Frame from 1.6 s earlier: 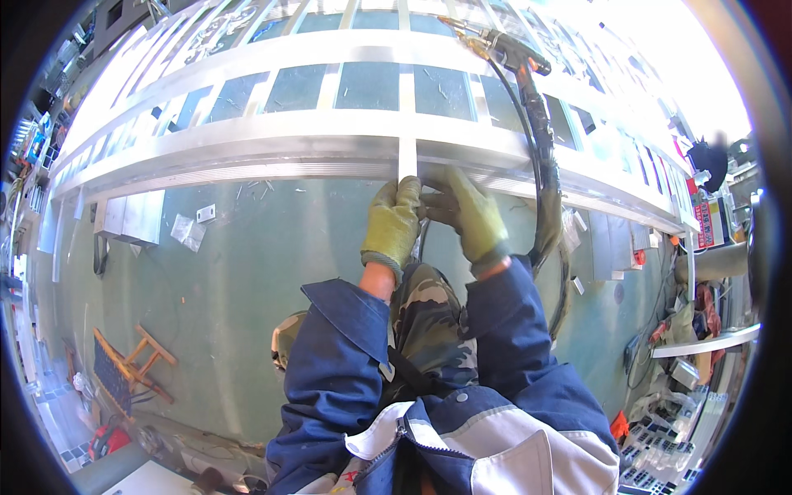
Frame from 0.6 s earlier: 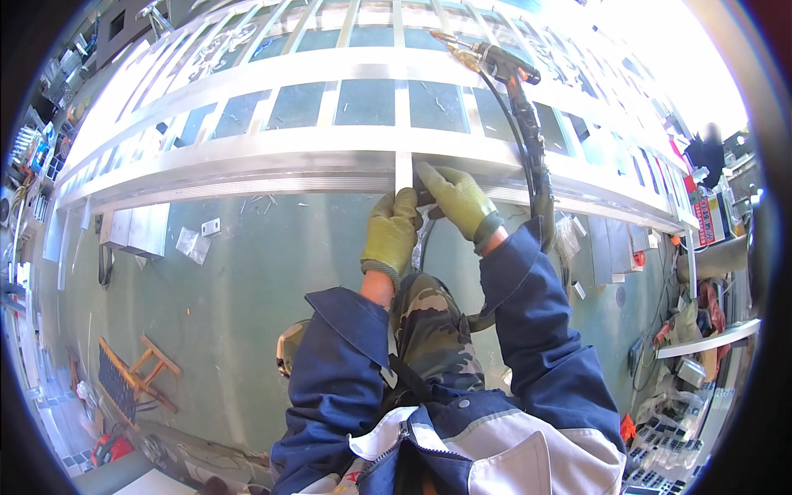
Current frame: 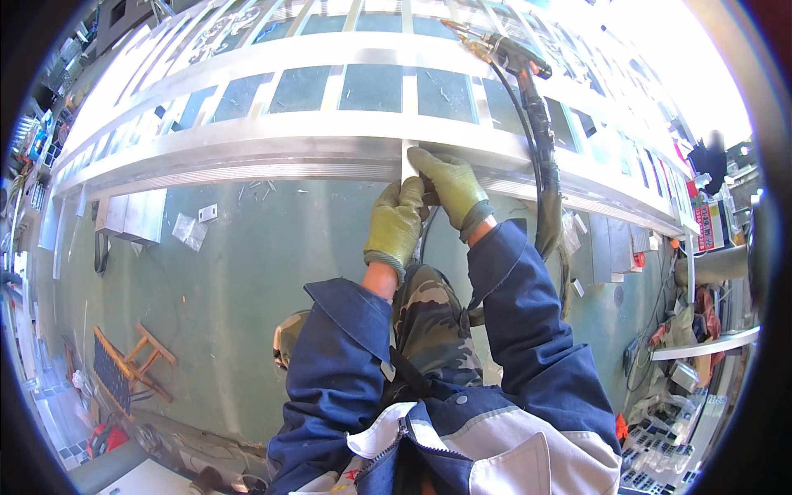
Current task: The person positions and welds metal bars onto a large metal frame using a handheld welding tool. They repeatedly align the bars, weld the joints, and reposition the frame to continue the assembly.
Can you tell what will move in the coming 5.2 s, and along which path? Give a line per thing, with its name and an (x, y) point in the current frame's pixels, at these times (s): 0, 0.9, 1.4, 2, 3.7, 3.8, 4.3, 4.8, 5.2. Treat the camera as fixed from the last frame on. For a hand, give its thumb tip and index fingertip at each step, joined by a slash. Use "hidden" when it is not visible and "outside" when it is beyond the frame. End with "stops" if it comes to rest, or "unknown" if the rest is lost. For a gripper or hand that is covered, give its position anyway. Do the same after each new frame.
handheld welding gun with cable: (517, 57) (517, 57) (517, 57) (527, 42) (486, 192) (487, 191) (486, 195) (487, 194) (493, 195)
right hand: (415, 150)/(411, 165) (456, 151)/(447, 161) (544, 86)/(550, 94) (536, 82)/(531, 88) (516, 214)/(485, 166) (515, 214)/(486, 164) (516, 210)/(488, 166) (516, 211)/(489, 167) (525, 210)/(497, 169)

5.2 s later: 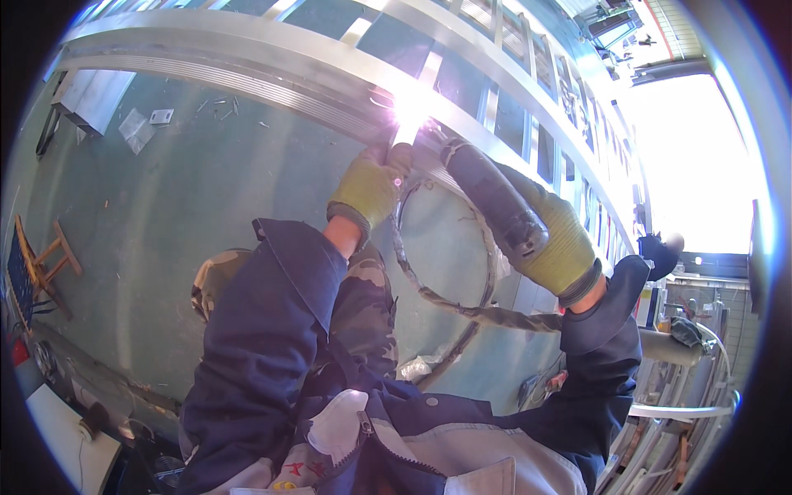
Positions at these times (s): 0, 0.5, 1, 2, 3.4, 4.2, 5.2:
handheld welding gun with cable: (491, 194) (508, 206) (609, 150) hidden (334, 77) (327, 92) (324, 88)
short aluminum bar: (405, 130) (408, 130) (399, 143) outside (368, 159) (378, 156) (385, 152)
left hand: (406, 144)/(399, 159) (406, 145)/(401, 160) (405, 174)/(400, 198) (603, 353)/(607, 316) (438, 171)/(390, 174) (438, 172)/(394, 166) (437, 172)/(393, 166)
right hand: (505, 221)/(494, 173) (511, 234)/(510, 192) (607, 173)/(572, 148) unknown

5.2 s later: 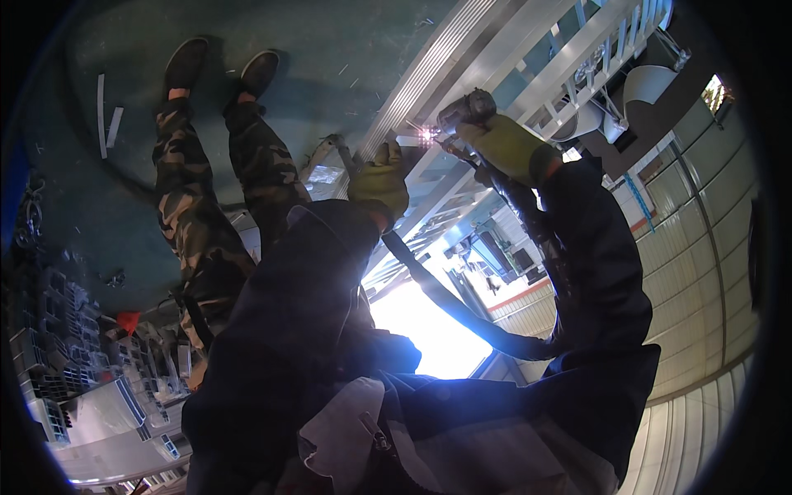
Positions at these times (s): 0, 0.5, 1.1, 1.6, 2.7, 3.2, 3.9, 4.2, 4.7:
handheld welding gun with cable: (468, 109) (535, 130) (469, 275) (359, 249) (364, 196) (361, 188) (361, 187) (361, 188) (364, 194)
short aluminum bar: (408, 140) (422, 156) stops
left hand: (392, 173)/(389, 136) (410, 200)/(400, 173) (351, 403)/(335, 381) (426, 461)/(408, 437) (473, 441)/(472, 429) (479, 438)/(480, 419) (476, 431)/(478, 427) (475, 434)/(478, 425) (470, 446)/(472, 435)
right hand: (470, 157)/(466, 144) (534, 150)/(520, 143) (479, 279)/(474, 261) (369, 251)/(363, 234) (366, 202)/(375, 188) (366, 194)/(375, 176) (368, 191)/(378, 172) (368, 192)/(378, 173) (371, 198)/(380, 177)

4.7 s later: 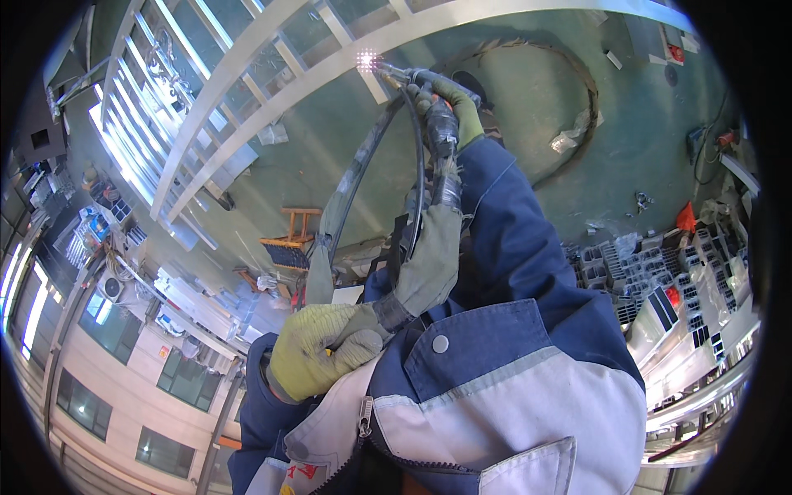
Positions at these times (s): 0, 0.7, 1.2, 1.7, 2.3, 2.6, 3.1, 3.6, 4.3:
handheld welding gun with cable: (436, 87) (493, 85) (716, 238) hidden hidden hidden hidden hidden hidden
left hand: (379, 345)/(372, 326) (364, 337)/(372, 315) (499, 335)/(516, 310) (657, 347)/(670, 317) (669, 209)/(670, 180) (736, 276)/(735, 269) (750, 205)/(745, 188) (680, 47)/(660, 43) (660, 24)/(653, 24)
right hand: (434, 80)/(413, 81) (490, 78)/(471, 80) (719, 250)/(710, 221) unknown

